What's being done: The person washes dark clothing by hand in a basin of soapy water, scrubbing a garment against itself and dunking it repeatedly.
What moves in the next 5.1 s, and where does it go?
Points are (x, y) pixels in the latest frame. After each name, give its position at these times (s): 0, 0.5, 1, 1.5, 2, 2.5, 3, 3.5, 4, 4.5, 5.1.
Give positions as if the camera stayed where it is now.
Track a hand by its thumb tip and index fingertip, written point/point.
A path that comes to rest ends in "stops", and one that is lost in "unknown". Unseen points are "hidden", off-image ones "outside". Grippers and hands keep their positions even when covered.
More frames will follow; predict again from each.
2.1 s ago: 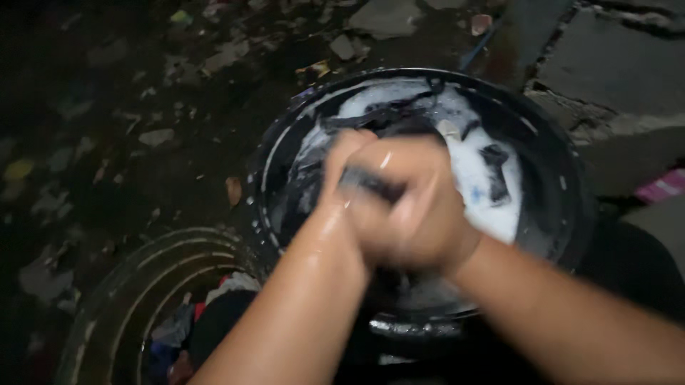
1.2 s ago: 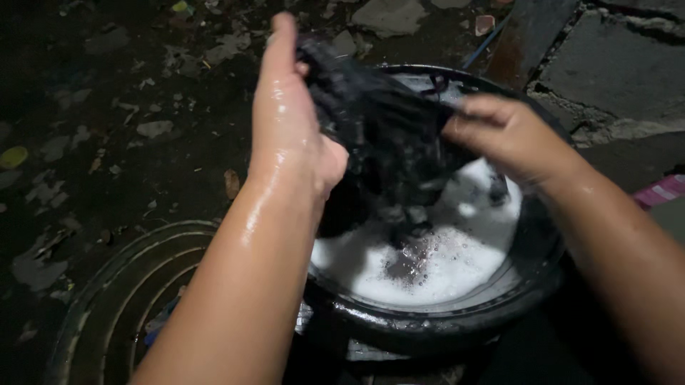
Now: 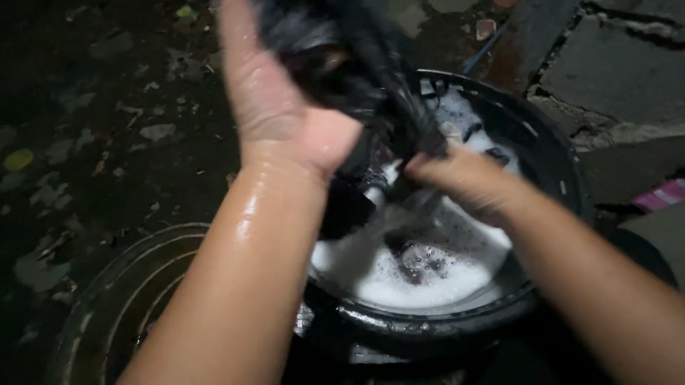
wet black garment: (364, 91) (434, 182) (451, 144) (425, 115) (379, 204) (416, 160) (422, 197) (425, 157) (411, 119) (383, 179) (383, 124)
left hand: outside (427, 130)/(440, 137) (428, 92)/(451, 112) (359, 91)/(399, 95) (400, 134)/(418, 152) (389, 70)/(391, 85) (401, 125)/(430, 133) (393, 61)/(428, 66) (328, 81)/(366, 84) (396, 111)/(419, 114) (288, 12)/(342, 27)
right hand: (403, 163)/(404, 143) (423, 101)/(434, 91) (471, 121)/(482, 84) (509, 35)/(423, 71) (362, 195)/(378, 204) (460, 61)/(441, 93) (385, 57)/(393, 107) (412, 68)/(419, 81) (479, 40)/(453, 44) (370, 187)/(375, 175) (452, 57)/(413, 96)

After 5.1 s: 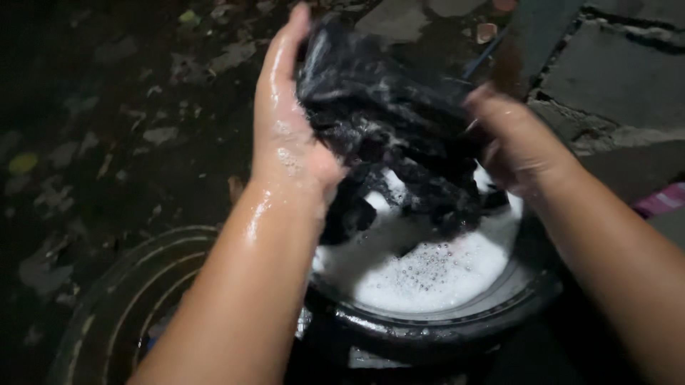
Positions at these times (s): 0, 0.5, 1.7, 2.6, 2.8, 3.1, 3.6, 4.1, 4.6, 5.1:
wet black garment: (391, 123) (418, 225) (428, 211) (398, 122) (360, 152) (359, 173) (442, 191) (378, 154) (425, 181) (427, 235)
left hand: (299, 7)/(353, 24) (394, 114)/(418, 126) (390, 113)/(429, 125) (297, 73)/(329, 80) (381, 127)/(407, 128) (392, 117)/(420, 126) (426, 89)/(440, 100) (369, 101)/(423, 106) (413, 130)/(446, 154) (415, 282)/(399, 274)
right hand: (463, 56)/(422, 95) (378, 89)/(385, 128) (396, 63)/(402, 114) (494, 46)/(429, 48) (345, 151)/(345, 151) (347, 156)/(376, 170) (448, 121)/(418, 121) (350, 133)/(366, 156) (422, 90)/(427, 98) (472, 283)/(451, 279)

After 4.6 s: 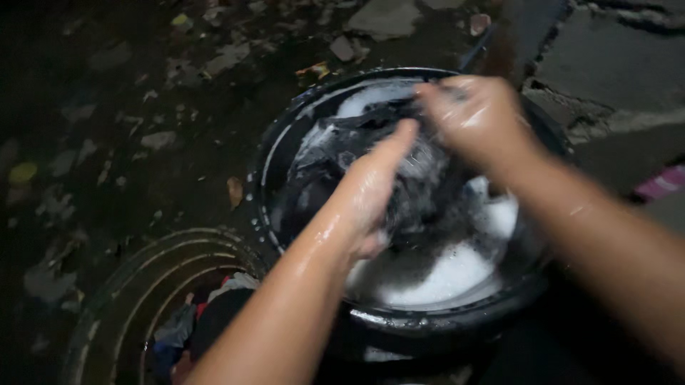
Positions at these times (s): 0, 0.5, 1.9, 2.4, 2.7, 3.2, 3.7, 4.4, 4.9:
wet black garment: (423, 182) (425, 236) (436, 180) (421, 209) (395, 221) (404, 130) (422, 199) (419, 153) (427, 237)
left hand: (411, 132)/(443, 155) (414, 283)/(398, 275) (429, 92)/(428, 100) (409, 109)/(432, 113) (396, 108)/(423, 117) (328, 13)/(361, 20) (405, 113)/(419, 121) (404, 49)/(422, 83) (397, 108)/(419, 122)
right hand: (419, 92)/(424, 100) (470, 283)/(449, 280) (455, 143)/(430, 150) (401, 103)/(419, 135) (372, 139)/(382, 158) (470, 81)/(441, 109) (392, 65)/(404, 106) (448, 48)/(438, 77) (364, 113)/(385, 149)

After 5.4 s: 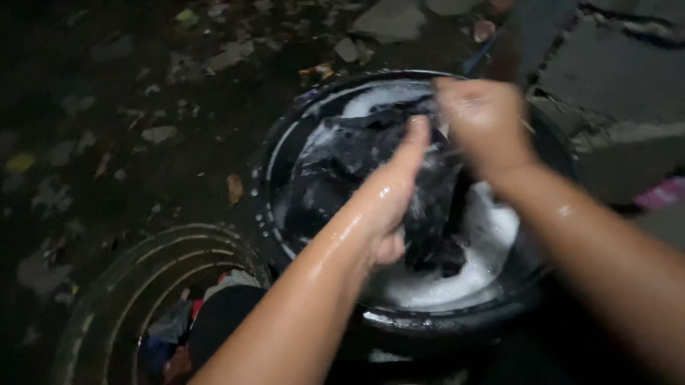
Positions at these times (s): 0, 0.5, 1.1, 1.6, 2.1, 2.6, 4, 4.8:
wet black garment: (433, 198) (427, 133) (408, 237) (409, 158) (440, 210) (448, 242) (447, 202) (426, 234)
left hand: (424, 129)/(437, 155) (327, 52)/(365, 73) (388, 128)/(415, 130) (365, 38)/(389, 59) (419, 131)/(446, 144) (463, 302)/(440, 293) (455, 144)/(472, 164) (421, 97)/(456, 103)
right hand: (438, 91)/(441, 116) (527, 55)/(504, 62) (356, 155)/(381, 174) (446, 85)/(426, 127) (405, 74)/(414, 112) (428, 215)/(447, 231) (443, 95)/(449, 127) (388, 115)/(394, 135)

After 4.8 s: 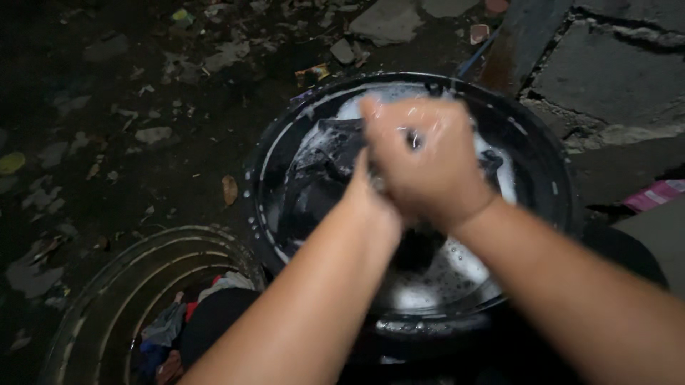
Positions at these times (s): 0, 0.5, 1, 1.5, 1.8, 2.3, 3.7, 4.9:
wet black garment: (415, 235) (440, 201) (403, 93) (415, 174) (404, 138) (369, 127) (439, 137) (347, 153)
left hand: (407, 99)/(441, 104) (459, 112)/(483, 127) outside (411, 127)/(426, 126) (395, 117)/(417, 124) outside/(335, 5) (378, 68)/(408, 117) (361, 85)/(410, 92)
right hand: (372, 118)/(380, 138) (452, 67)/(445, 78) (446, 116)/(414, 120) (390, 99)/(397, 107) (386, 137)/(401, 128) (408, 168)/(406, 172) outside/(453, 47) (341, 121)/(363, 146)

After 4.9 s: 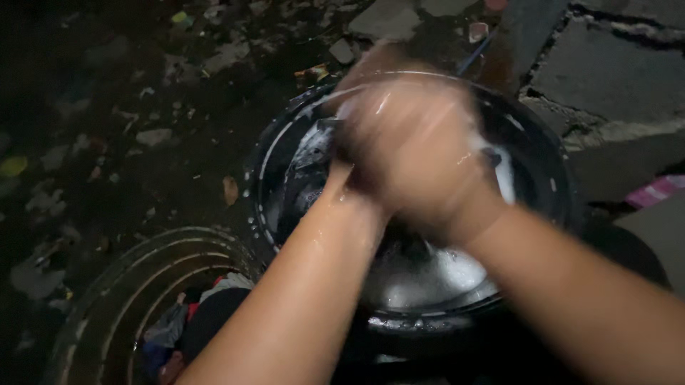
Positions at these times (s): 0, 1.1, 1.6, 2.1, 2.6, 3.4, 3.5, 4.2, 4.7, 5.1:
wet black garment: (359, 150) (389, 124) (408, 218) (404, 139) (399, 203) (403, 81) (371, 80) (426, 176) (449, 206) (420, 143)
left hand: (374, 82)/(423, 92) (364, 76)/(415, 80) (395, 100)/(434, 123) (379, 33)/(407, 64) (407, 112)/(429, 135) (301, 4)/(412, 8) outside (408, 121)/(425, 125) (458, 144)/(446, 166) (346, 75)/(383, 90)
right hand: (356, 116)/(375, 143) (417, 94)/(437, 31) (363, 155)/(376, 168) (410, 160)/(419, 159) (373, 124)/(378, 150) (436, 111)/(390, 109) (382, 192)/(375, 179) (399, 68)/(415, 100) (446, 98)/(433, 95) (520, 43)/(455, 73)

